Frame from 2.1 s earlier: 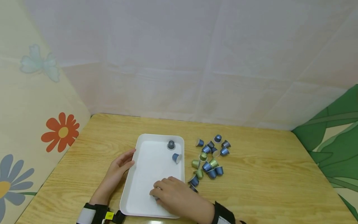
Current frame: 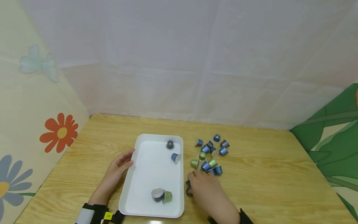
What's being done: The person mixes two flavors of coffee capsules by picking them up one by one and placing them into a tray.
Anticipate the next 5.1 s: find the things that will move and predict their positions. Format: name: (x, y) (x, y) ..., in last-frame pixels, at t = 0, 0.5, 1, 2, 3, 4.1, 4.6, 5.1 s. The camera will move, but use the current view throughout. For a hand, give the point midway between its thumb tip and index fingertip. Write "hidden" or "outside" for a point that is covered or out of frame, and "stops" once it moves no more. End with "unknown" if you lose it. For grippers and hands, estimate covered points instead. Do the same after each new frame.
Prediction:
dark coffee capsule with silver lid: (158, 195) (158, 195) (158, 195) (158, 195) (158, 195) (152, 204) (152, 208) (152, 208)
green coffee capsule: (167, 197) (167, 197) (167, 197) (167, 197) (167, 197) (163, 203) (164, 208) (164, 208)
blue coffee capsule: (189, 183) hidden hidden hidden (183, 181) hidden (162, 190) (162, 192)
right hand: (197, 186) (201, 185) (201, 185) (201, 184) (191, 180) (170, 205) (169, 206) (173, 200)

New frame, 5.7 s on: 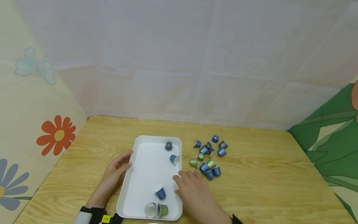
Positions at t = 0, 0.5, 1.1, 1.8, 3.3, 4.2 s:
dark gray coffee capsule: (185, 191) (185, 191) (185, 191) (184, 190) (193, 179) (180, 180)
right hand: (183, 186) (189, 185) (193, 192) (191, 194) (200, 182) (185, 181)

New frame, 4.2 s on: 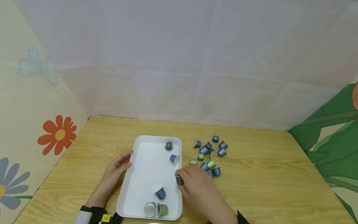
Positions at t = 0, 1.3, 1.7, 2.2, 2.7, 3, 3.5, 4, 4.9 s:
dark gray coffee capsule: (180, 180) (166, 203) (166, 205) (175, 201) stops
right hand: (185, 182) (172, 212) (173, 208) (178, 192) (197, 177) (198, 177) (200, 176) stops

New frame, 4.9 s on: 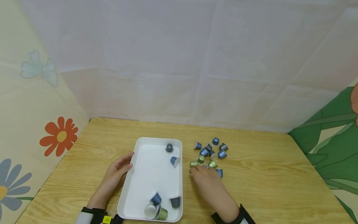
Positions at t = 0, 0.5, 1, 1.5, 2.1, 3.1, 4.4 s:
right hand: (201, 176) (200, 176) (190, 180) (180, 189) (180, 189) (181, 183) (209, 176)

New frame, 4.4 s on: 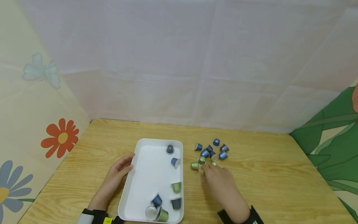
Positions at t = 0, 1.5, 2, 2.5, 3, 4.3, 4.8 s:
right hand: (210, 177) (214, 181) (214, 180) (214, 178) (204, 178) (181, 186) (177, 194)

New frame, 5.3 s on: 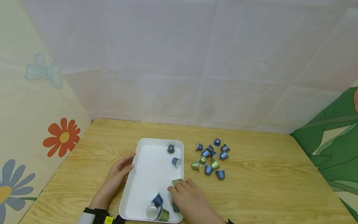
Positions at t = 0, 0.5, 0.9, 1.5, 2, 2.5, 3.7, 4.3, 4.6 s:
right hand: (177, 199) (177, 200) (177, 200) (187, 185) (205, 175) (216, 172) (222, 171) (224, 174) (224, 175)

